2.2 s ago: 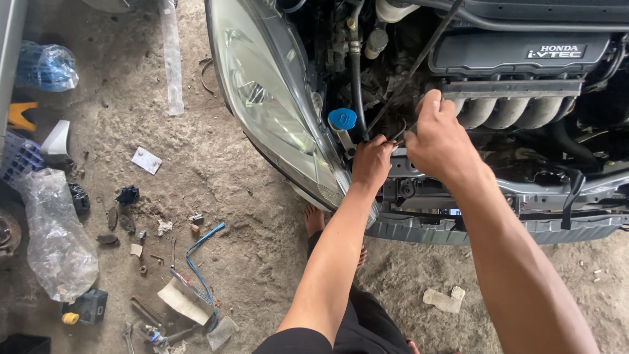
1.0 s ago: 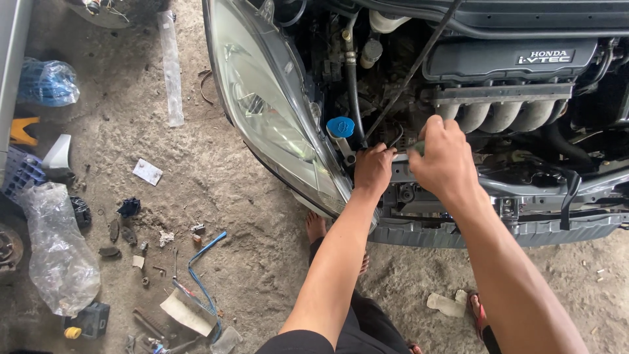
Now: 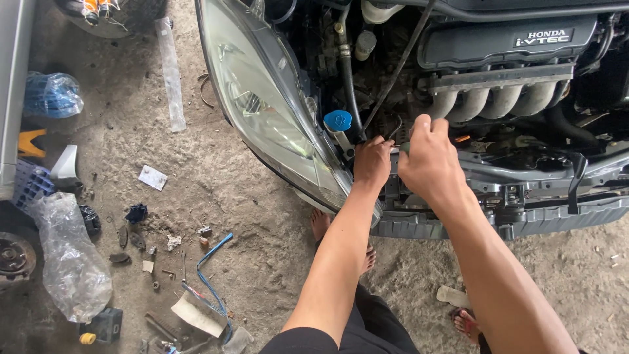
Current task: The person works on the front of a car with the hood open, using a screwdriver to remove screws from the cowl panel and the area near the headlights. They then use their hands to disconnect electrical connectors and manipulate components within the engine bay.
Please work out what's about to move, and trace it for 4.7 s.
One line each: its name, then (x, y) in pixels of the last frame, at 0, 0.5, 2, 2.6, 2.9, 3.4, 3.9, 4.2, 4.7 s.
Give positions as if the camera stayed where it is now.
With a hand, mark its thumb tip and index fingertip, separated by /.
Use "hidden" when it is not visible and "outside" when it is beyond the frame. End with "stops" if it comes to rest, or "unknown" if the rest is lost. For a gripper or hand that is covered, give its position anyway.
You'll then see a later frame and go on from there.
green-handled screwdriver: (405, 147) (398, 148) (406, 148) (410, 150) (406, 149) (415, 147) (402, 143) (405, 156) (253, 47)
left hand: (388, 148)/(392, 142) (388, 150)/(391, 142) (386, 152)/(391, 143) (386, 150)/(391, 147) (387, 148)/(390, 145) (387, 150)/(392, 143) (387, 149)/(392, 142) (387, 153)/(391, 146) (260, 50)/(252, 36)
right hand: (402, 149)/(418, 138) (404, 157)/(409, 148) (406, 152)/(418, 139) (394, 146)/(423, 142) (397, 142)/(421, 141) (417, 153)/(428, 138) (402, 134)/(422, 141) (398, 159)/(415, 154) (253, 64)/(268, 44)

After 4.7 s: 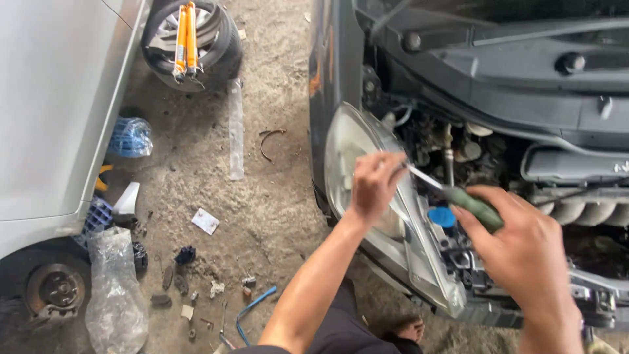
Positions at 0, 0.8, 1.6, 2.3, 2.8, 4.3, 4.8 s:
green-handled screwdriver: (452, 195) (391, 74) (365, 33) (367, 30) hidden (381, 43) (393, 51)
left hand: (406, 167)/(404, 157) (376, 79)/(376, 77) (371, 72)/(373, 76) (372, 80)/(373, 76) (372, 83)/(373, 81) (368, 80)/(370, 76) (371, 74)/(372, 69)
right hand: (456, 212)/(466, 194) (390, 76)/(402, 65) (357, 26)/(373, 18) (358, 14)/(371, 11) (361, 15)/(363, 3) (381, 9)/(423, 11) (389, 45)/(416, 48)

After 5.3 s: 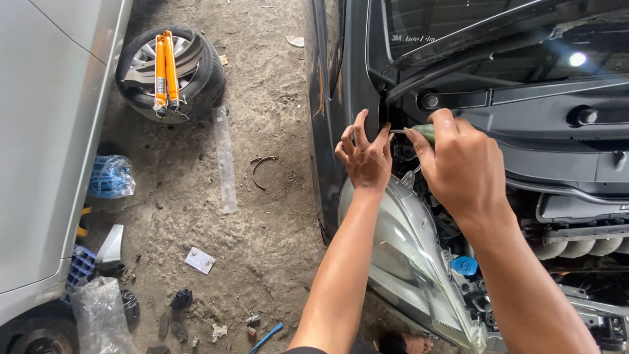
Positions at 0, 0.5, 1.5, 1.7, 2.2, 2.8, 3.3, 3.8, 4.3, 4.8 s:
green-handled screwdriver: (418, 132) (419, 122) (416, 114) (415, 118) (420, 110) (422, 115) (421, 118) (422, 117) (419, 114) (425, 120)
right hand: (409, 134)/(438, 129) (424, 114)/(452, 116) (409, 115)/(432, 95) (412, 96)/(445, 98) (419, 104)/(438, 89) (414, 100)/(448, 89) (415, 100)/(450, 90) (411, 97)/(453, 93) (415, 118)/(436, 98) (425, 96)/(476, 80)

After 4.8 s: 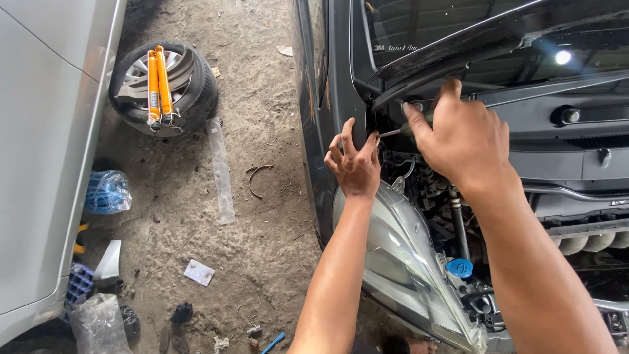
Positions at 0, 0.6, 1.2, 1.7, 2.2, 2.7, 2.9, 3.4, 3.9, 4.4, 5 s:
green-handled screwdriver: (407, 129) (401, 126) (393, 127) (403, 119) (404, 122) (399, 192) (427, 281) outside outside outside outside
left hand: (374, 139)/(377, 136) (373, 139)/(376, 136) (374, 138)/(377, 137) (374, 139)/(377, 136) (375, 139)/(377, 135) (378, 146)/(383, 139) (421, 228)/(424, 222) outside outside outside outside
right hand: (405, 106)/(454, 88) (393, 121)/(418, 112) (395, 90)/(426, 106) (401, 113)/(423, 95) (398, 115)/(424, 105) (404, 223)/(410, 198) (430, 315)/(445, 318) outside outside outside outside

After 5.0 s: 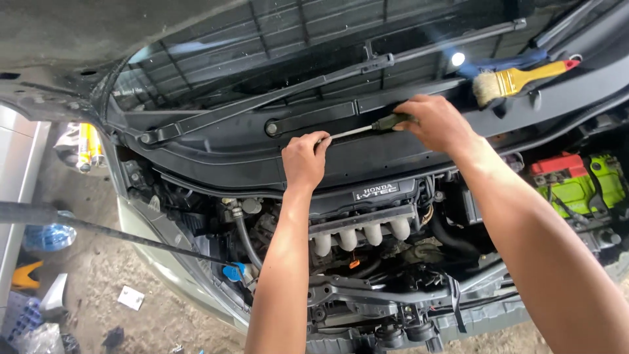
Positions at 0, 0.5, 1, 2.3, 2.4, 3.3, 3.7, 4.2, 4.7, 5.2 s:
left hand: (328, 139)/(327, 135) (336, 143)/(328, 138) (369, 182)/(368, 169) (409, 197)/(413, 181) stops
right hand: (398, 124)/(395, 112) (396, 122)/(394, 112) (444, 146)/(447, 131) (425, 177)/(428, 174) (426, 176)/(428, 173) (424, 194)/(435, 191) (422, 203)/(427, 206) (425, 204)/(427, 204) (432, 214)/(437, 214) (422, 218)/(420, 223)

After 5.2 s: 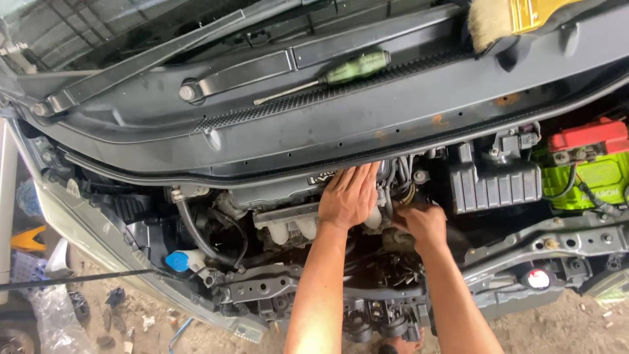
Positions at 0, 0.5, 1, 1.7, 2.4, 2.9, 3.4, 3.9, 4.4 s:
right hand: (398, 204)/(397, 209) (394, 210)/(400, 219) (397, 200)/(397, 206) (394, 216)/(400, 208) (403, 201)/(400, 202) (408, 207)/(416, 219) (417, 194)/(417, 193) (414, 161)/(413, 167) (412, 158)/(412, 164)

